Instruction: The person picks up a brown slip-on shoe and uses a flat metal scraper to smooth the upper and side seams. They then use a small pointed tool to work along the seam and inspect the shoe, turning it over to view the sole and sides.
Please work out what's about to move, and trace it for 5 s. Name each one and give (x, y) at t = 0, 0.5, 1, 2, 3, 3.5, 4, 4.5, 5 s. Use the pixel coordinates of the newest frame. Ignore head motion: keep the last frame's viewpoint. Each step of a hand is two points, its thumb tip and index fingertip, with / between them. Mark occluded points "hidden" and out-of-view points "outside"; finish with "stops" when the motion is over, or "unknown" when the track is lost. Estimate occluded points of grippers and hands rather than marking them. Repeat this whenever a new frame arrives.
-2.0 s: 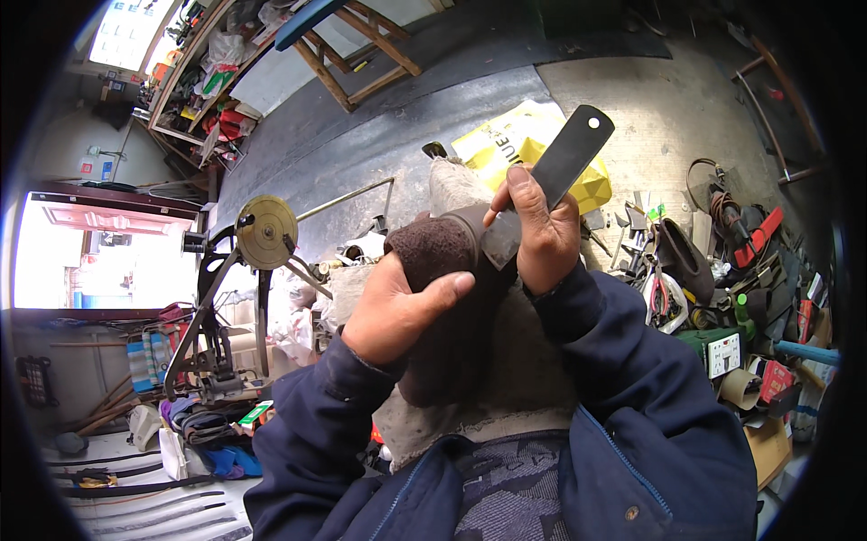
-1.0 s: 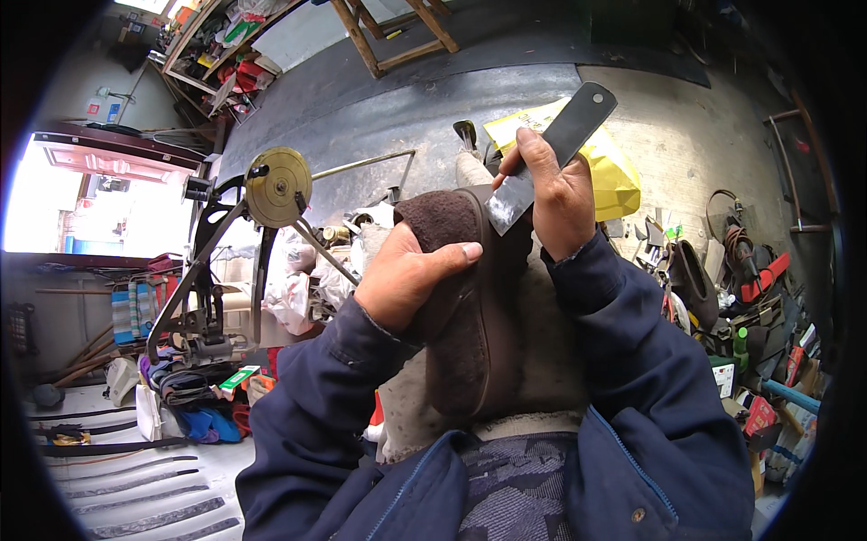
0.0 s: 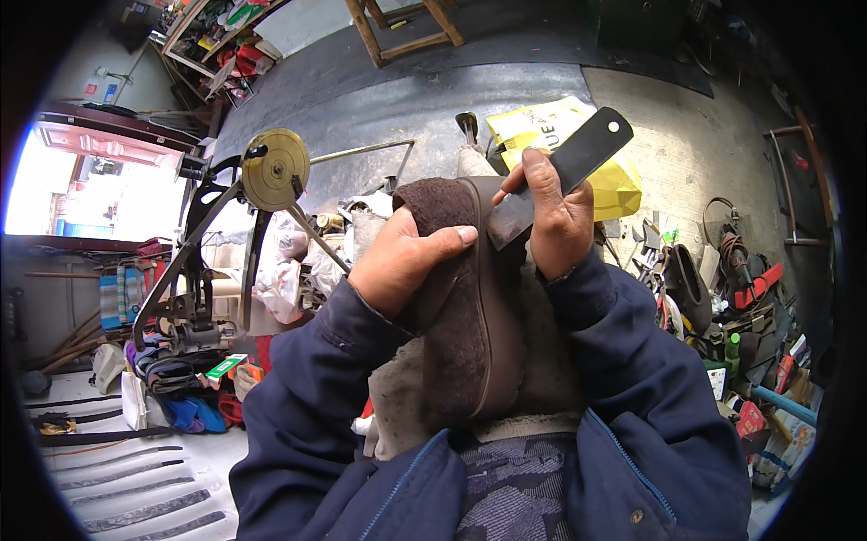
flat metal scraper: (561, 176) (561, 188) (562, 200) (550, 214) (548, 243) (552, 253) (554, 258) (559, 276) (562, 294)
left hand: (471, 233)/(482, 209) (472, 231)/(483, 211) (478, 259)/(479, 208) (463, 278)/(475, 227) (468, 275)/(478, 226) stops
right hand: (534, 151)/(510, 188) (534, 166)/(509, 204) (531, 179)/(507, 217) (515, 198)/(499, 234) (519, 226)/(504, 264) (522, 236)/(508, 277) (524, 244)/(510, 281) (530, 262)/(516, 300) (534, 282)/(518, 315)

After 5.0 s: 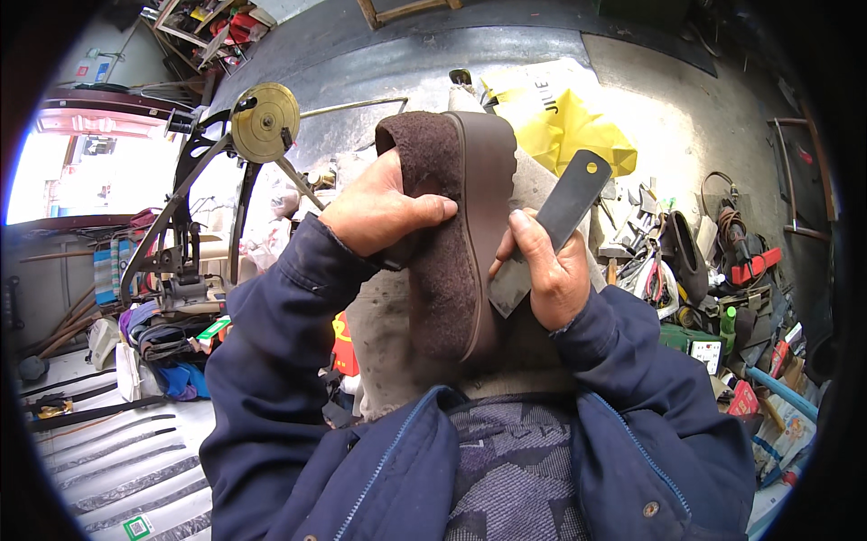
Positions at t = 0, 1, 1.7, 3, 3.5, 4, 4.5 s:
brown slip-on shoe with buckle: (454, 235) (452, 237) (451, 234) (426, 190) (429, 209) (435, 179) (410, 254)
flat metal scraper: (550, 230) (557, 269) (708, 312) hidden hidden hidden hidden
small pointed metal awl: hidden hidden hidden hidden hidden (613, 139) (501, 252)
left hand: (456, 206)/(464, 163) (458, 206)/(466, 166) (429, 200)/(437, 170) (435, 203)/(424, 172) (437, 192)/(433, 160) (412, 269)/(422, 258) (406, 364)/(410, 299)
right hand: (519, 215)/(504, 251) (531, 250)/(510, 284) (711, 299)/(694, 301) (593, 290)/(598, 301) (600, 247)/(596, 254) (598, 141)/(575, 136) (487, 291)/(484, 255)

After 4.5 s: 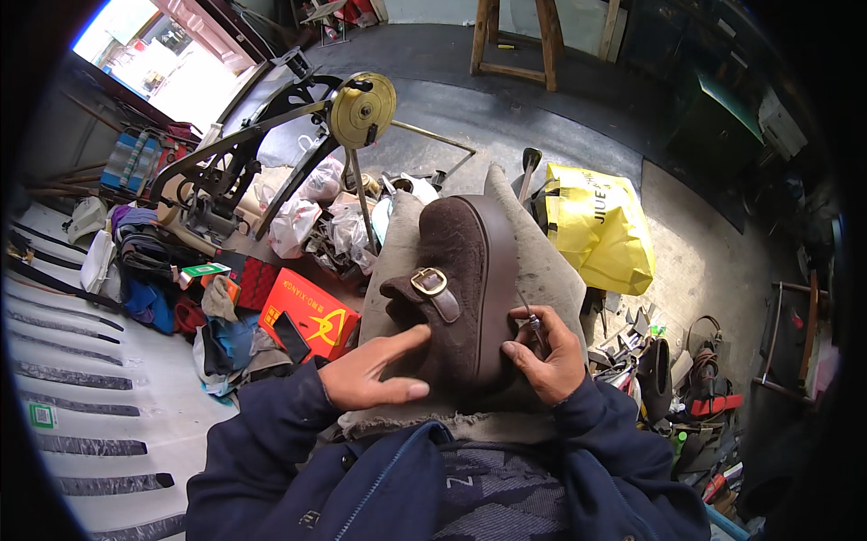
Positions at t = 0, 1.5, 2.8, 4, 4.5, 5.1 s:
brown slip-on shoe with buckle: (461, 291) (466, 277) (465, 270) (467, 273) (469, 278) (482, 286)
small pointed metal awl: (531, 319) (510, 266) (507, 260) (513, 259) (519, 255) (529, 264)
left hand: (427, 382)/(443, 329) (476, 339)/(481, 297) (491, 333)/(492, 294) (491, 341)/(488, 300) (484, 350)/(485, 319) (482, 359)/(488, 328)
right hand: (507, 347)/(516, 316) (536, 298)/(518, 262) (532, 305)/(512, 253) (546, 288)/(518, 255) (548, 268)/(515, 253) (565, 268)/(532, 261)

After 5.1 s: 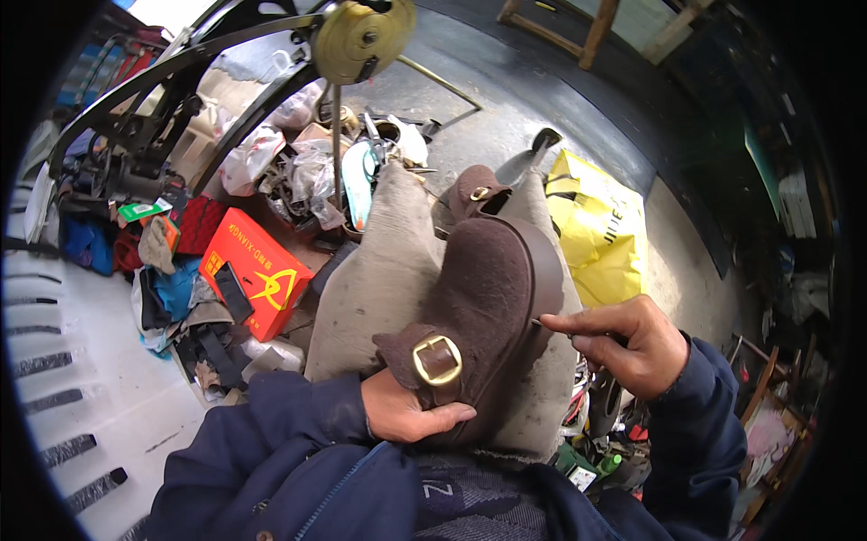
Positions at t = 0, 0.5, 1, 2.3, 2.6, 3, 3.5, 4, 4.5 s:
brown slip-on shoe with buckle: (481, 325) (527, 304) (534, 291) (488, 327) (488, 326) (541, 309) (547, 295) (554, 316) (509, 336)
small pointed metal awl: (550, 326) hidden hidden (545, 313) (566, 333) (592, 348) (601, 318) (592, 328) (569, 325)
left hand: (467, 418)/(478, 379) (494, 398)/(517, 345) (500, 383)/(519, 340) (474, 416)/(470, 392) (496, 429)/(497, 389) (514, 436)/(511, 389) (313, 357)/(323, 365) (345, 350)/(344, 344) (334, 334)/(329, 319)
right hand: (590, 346)/(555, 325) (586, 332)/(567, 312) (582, 321)/(561, 305) (555, 326)/(552, 317) (572, 338)/(568, 326) (606, 337)/(607, 327) (616, 302)/(616, 301) (615, 301)/(613, 313) (600, 311)/(593, 322)

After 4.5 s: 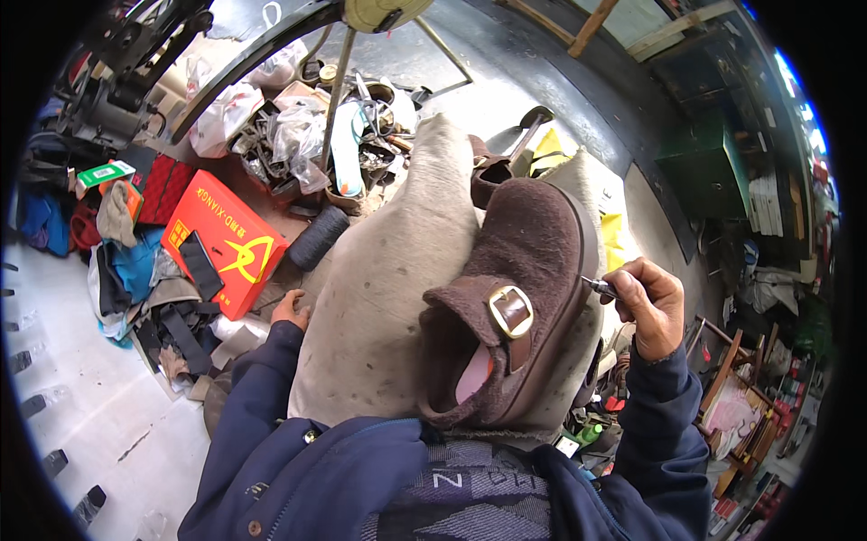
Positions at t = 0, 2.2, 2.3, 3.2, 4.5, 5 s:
small pointed metal awl: (603, 288) (620, 290) stops
black thread spool: (317, 238) (246, 283) (270, 284) (272, 314) stops
left hand: (308, 309)/(302, 293) (275, 297)/(227, 276) (295, 296)/(251, 279) (246, 341)/(230, 313) (505, 454)/(517, 405) (179, 290)/(173, 283)
right hand: (622, 277)/(611, 288) (788, 255)/(784, 248) unknown

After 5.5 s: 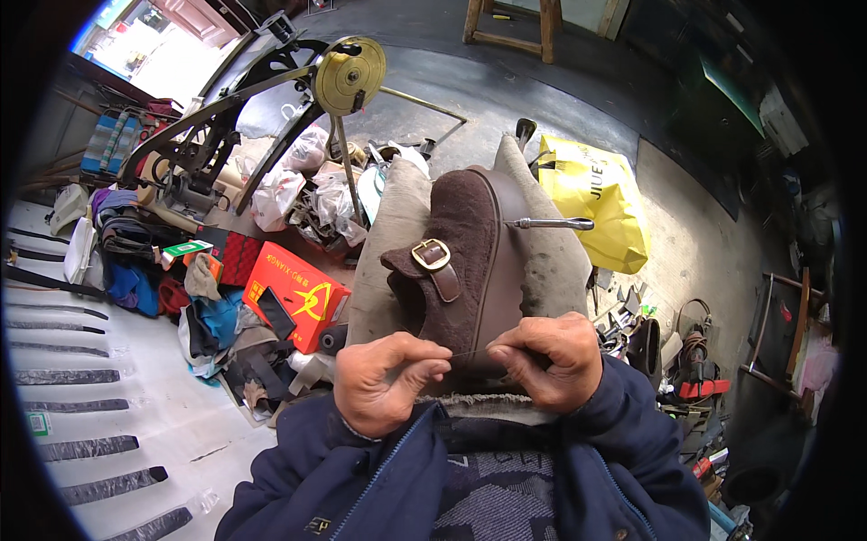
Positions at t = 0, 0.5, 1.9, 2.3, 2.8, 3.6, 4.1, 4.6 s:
brown slip-on shoe with buckle: (461, 270) (461, 270) (501, 261) (517, 258) (512, 260) (486, 265) (472, 258) (475, 260)
small pointed metal awl: (551, 223) (551, 223) (534, 214) (539, 216) (553, 218) (710, 279) (510, 267) (529, 267)
left hand: (444, 364)/(446, 357) (266, 293)/(284, 299) (502, 286)/(514, 275) (509, 285)/(523, 272) (511, 290)/(522, 275) (477, 318)/(495, 285) (488, 389)/(493, 341) (479, 378)/(485, 343)
right hand: (496, 352)/(498, 353) (603, 242)/(602, 243) (545, 218)/(546, 212) (546, 221)/(550, 214) (545, 242)/(563, 212) (738, 241)/(707, 249) (505, 297)/(501, 215) (511, 271)/(509, 226)

